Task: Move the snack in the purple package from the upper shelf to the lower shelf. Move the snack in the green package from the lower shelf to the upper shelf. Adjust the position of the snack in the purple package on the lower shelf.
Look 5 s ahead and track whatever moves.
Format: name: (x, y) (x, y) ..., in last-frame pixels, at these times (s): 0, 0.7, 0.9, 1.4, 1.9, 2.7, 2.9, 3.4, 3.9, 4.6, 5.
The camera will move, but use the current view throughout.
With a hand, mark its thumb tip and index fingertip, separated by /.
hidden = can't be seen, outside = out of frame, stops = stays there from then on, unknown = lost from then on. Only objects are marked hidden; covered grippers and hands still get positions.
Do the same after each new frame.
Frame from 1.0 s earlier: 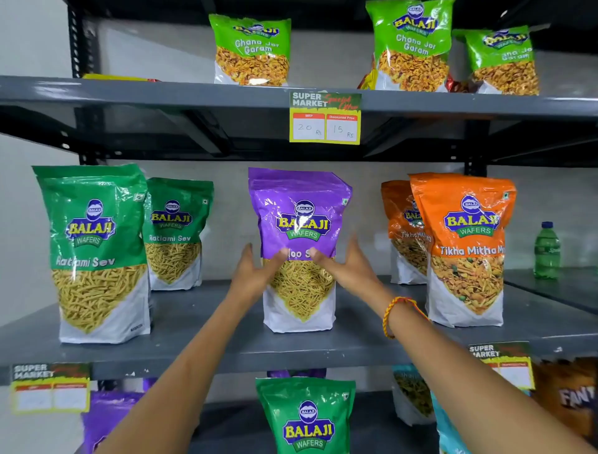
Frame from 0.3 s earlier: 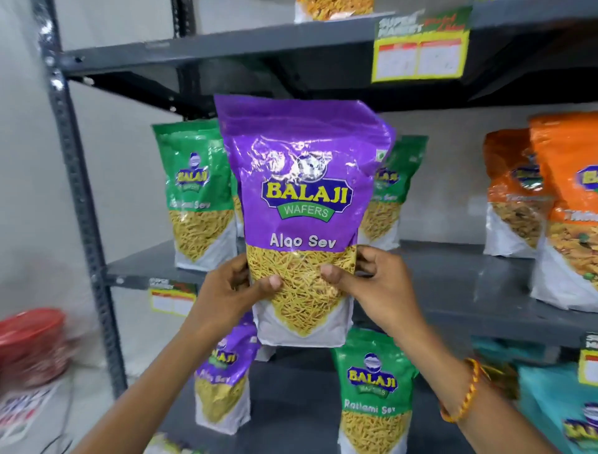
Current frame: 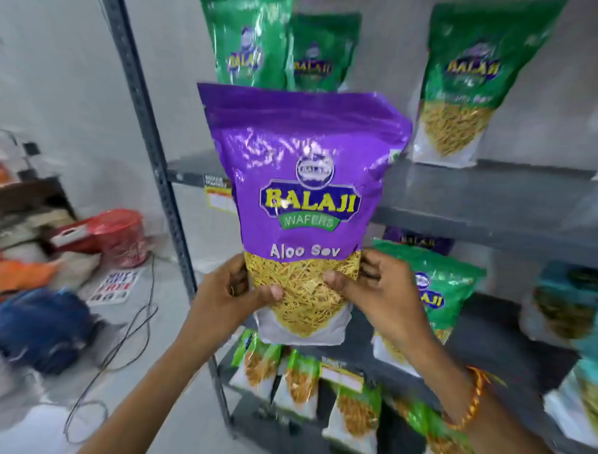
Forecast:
purple Aloo Sev snack bag: (305, 220) (315, 280) (318, 279) (331, 277) (331, 277) (331, 277) (331, 277) (331, 277) (331, 277) (331, 277) (317, 286)
green Ratlami Sev snack bag: (425, 307) (425, 307) (425, 307) (425, 307) (435, 321) (515, 69) (482, 81) (474, 94) (472, 97) (470, 117) (470, 117)
left hand: (288, 300)/(282, 266) (309, 317)/(298, 298) (309, 316)/(297, 289) (379, 345)/(369, 310) (404, 367)/(399, 342) (457, 196)/(451, 157) (446, 167)/(436, 152) (438, 180)/(432, 161) (436, 177)/(431, 162) (384, 216)/(375, 213) (307, 331)/(289, 316)
right hand: (323, 279)/(328, 261) (328, 306)/(330, 294) (327, 298)/(331, 291) (431, 335)/(458, 330) (440, 377)/(449, 355) (529, 184)/(553, 144) (495, 158)/(512, 134) (476, 173)/(489, 158) (474, 177)/(487, 165) (388, 203)/(392, 195) (330, 321)/(334, 306)

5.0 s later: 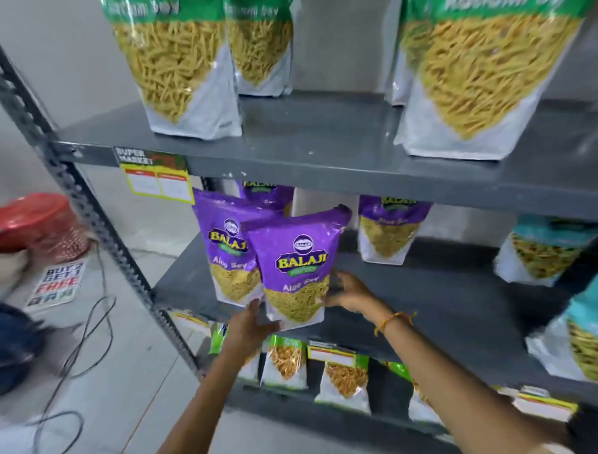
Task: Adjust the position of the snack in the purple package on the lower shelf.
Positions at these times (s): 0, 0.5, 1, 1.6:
purple Aloo Sev snack bag: (296, 271) (378, 269) (405, 273) (402, 283)
left hand: (292, 327)/(267, 308) (364, 309)/(348, 290) (401, 308)/(375, 281) (397, 319)/(376, 294)
right hand: (316, 308)/(317, 288) (383, 304)/(391, 289) (407, 314)/(414, 297) (412, 324)/(416, 314)

